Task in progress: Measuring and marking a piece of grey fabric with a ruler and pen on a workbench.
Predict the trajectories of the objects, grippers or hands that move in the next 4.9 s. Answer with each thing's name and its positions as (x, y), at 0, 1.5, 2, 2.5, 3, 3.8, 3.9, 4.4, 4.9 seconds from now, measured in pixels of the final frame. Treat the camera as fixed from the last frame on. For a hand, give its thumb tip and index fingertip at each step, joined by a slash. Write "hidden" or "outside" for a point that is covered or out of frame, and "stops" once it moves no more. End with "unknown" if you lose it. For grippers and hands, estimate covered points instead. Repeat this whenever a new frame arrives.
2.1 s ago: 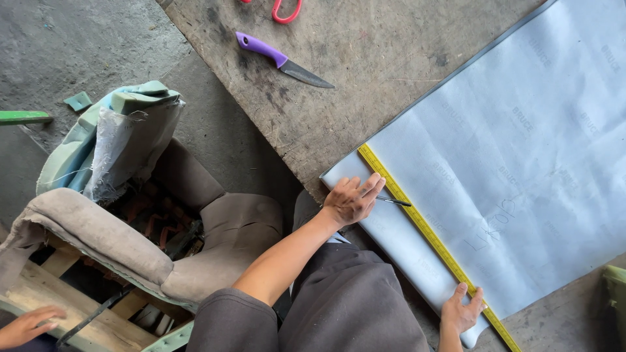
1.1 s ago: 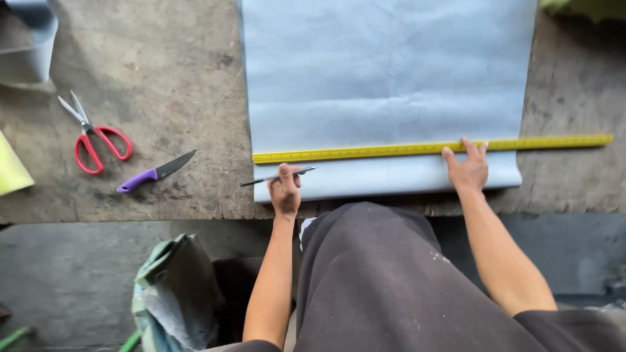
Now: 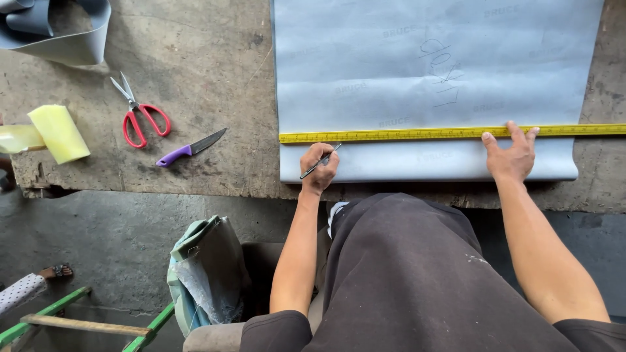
long yellow ruler: (469, 132) (479, 132) (475, 132) (481, 131) (480, 132) (478, 130) (480, 129) (603, 141) outside
black pen: (321, 161) (350, 159) (381, 151) (382, 151) (382, 151) (362, 154) (353, 159) (452, 176) (438, 165)
left hand: (333, 153)/(333, 153) (364, 150)/(368, 147) (393, 146)/(395, 146) (394, 146)/(397, 146) (394, 145)/(397, 145) (372, 143)/(375, 136) (362, 150)/(360, 141) (465, 178)/(470, 169) (443, 165)/(450, 156)
right hand: (486, 133)/(509, 123) (485, 135)/(510, 123) (484, 134)/(508, 122) (483, 134)/(508, 122) (484, 133)/(508, 122) (483, 133)/(516, 124) (483, 131)/(522, 124) (513, 136)/(563, 124) (548, 133)/(596, 123)

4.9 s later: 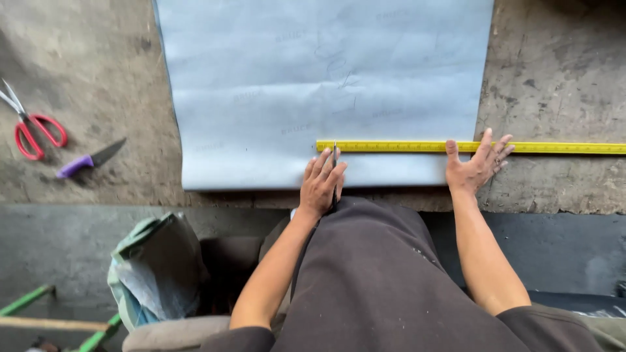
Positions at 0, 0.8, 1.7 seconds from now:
long yellow ruler: (514, 148) (500, 147) (514, 147)

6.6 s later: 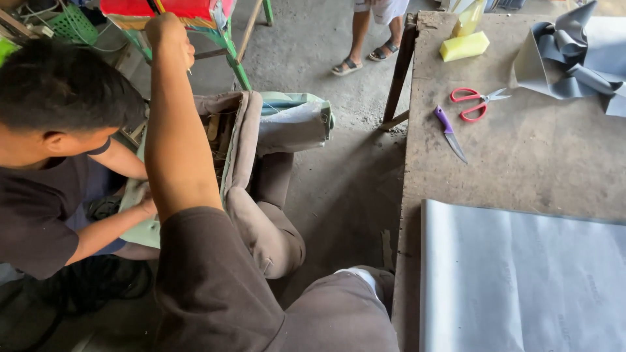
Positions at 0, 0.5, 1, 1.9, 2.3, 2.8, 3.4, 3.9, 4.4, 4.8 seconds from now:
long yellow ruler: (156, 6) (165, 7) (487, 170) outside outside outside outside outside outside outside
black pen: (186, 66) (278, 140) (371, 215) outside (462, 337) (458, 340) (456, 343) (462, 342) (463, 331) (466, 330)
left hand: (164, 60)/(161, 52) (175, 27)/(188, 34) (383, 214)/(378, 206) outside (452, 340)/(460, 329) (455, 337)/(459, 335) (453, 332)/(455, 335) (459, 339)/(454, 335) (452, 335)/(453, 327) (458, 335)/(454, 328)

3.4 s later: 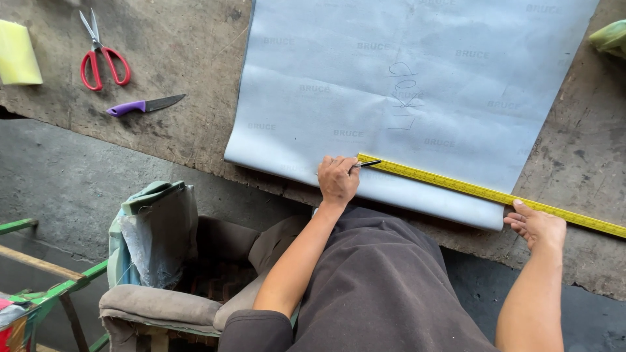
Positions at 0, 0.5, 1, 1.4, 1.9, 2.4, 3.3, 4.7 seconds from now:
long yellow ruler: (530, 204) (531, 207) (547, 208) (552, 210) (543, 207) (542, 206) (534, 202) (560, 204)
black pen: (364, 164) (364, 159) (355, 152) (355, 150) (353, 157) (355, 155) (359, 152) (430, 193)
left hand: (354, 164)/(357, 163) (360, 161)/(357, 164) (357, 165)/(351, 160) (357, 160)/(352, 161) (355, 165)/(350, 163) (354, 163)/(350, 167) (361, 160)/(352, 160) (450, 188)/(461, 183)
right hand: (514, 202)/(517, 213) (520, 202)/(561, 207) (515, 201)/(558, 206) (519, 201)/(561, 205) stops

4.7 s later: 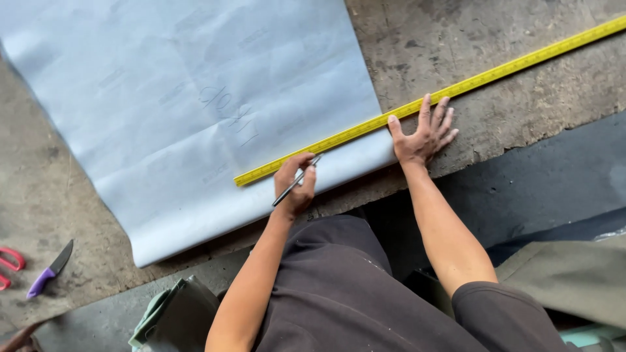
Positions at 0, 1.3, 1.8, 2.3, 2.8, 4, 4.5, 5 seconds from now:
long yellow ruler: (428, 100) (465, 84) (466, 85) (465, 87) (439, 127) (186, 251) stops
black pen: (296, 182) (341, 158) (342, 160) (338, 156) (317, 161) (117, 261) (112, 274) (132, 294)
folded grey fabric sheet: (201, 98) (201, 98) (201, 98) (201, 98) (201, 98) (147, 69) (146, 85) (173, 106)
left hand: (312, 165)/(314, 155) (354, 145)/(354, 144) (355, 147)/(355, 147) (354, 147)/(354, 145) (323, 159)/(318, 149) (131, 265)/(133, 273) (130, 277)/(121, 275) (149, 299)/(144, 297)
right hand: (389, 120)/(429, 97) (391, 120)/(428, 96) (390, 120)/(427, 96) (389, 119)/(428, 96) (390, 124)/(431, 98) (371, 160)/(398, 165) (381, 173)/(398, 173) (386, 206)/(407, 208)

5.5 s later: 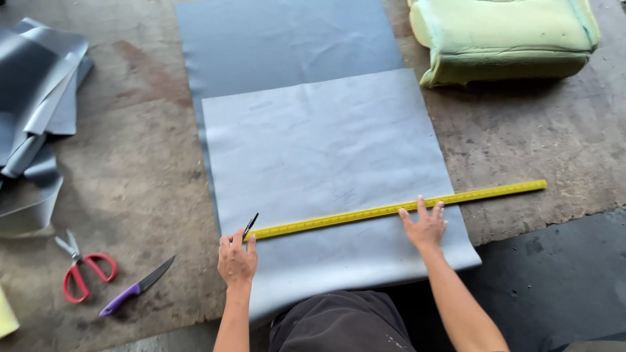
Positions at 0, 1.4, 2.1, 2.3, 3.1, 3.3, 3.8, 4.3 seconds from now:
long yellow ruler: (393, 209) (362, 164) (362, 164) (362, 164) (362, 164) (362, 164) (357, 125) (334, 105)
black pen: (249, 227) (226, 247) (217, 285) (221, 310) (227, 334) (203, 335) (236, 201) (226, 176)
folded grey fabric sheet: (323, 147) (325, 148) (324, 152) (324, 152) (321, 163) (321, 163) (323, 148) (323, 148)
left hand: (250, 237)/(243, 234) (234, 255)/(224, 260) (231, 290)/(214, 299) (235, 307)/(218, 323) (239, 332)/(234, 339) (215, 331)/(205, 337) (235, 213)/(226, 204) (229, 185)/(220, 173)
right hand: (403, 209)/(421, 199) (460, 244)/(486, 256) (462, 255)/(467, 262) (459, 258)/(459, 262) (459, 282)/(459, 289) (469, 281)/(478, 292) (369, 177)/(378, 160) (344, 157)/(361, 143)

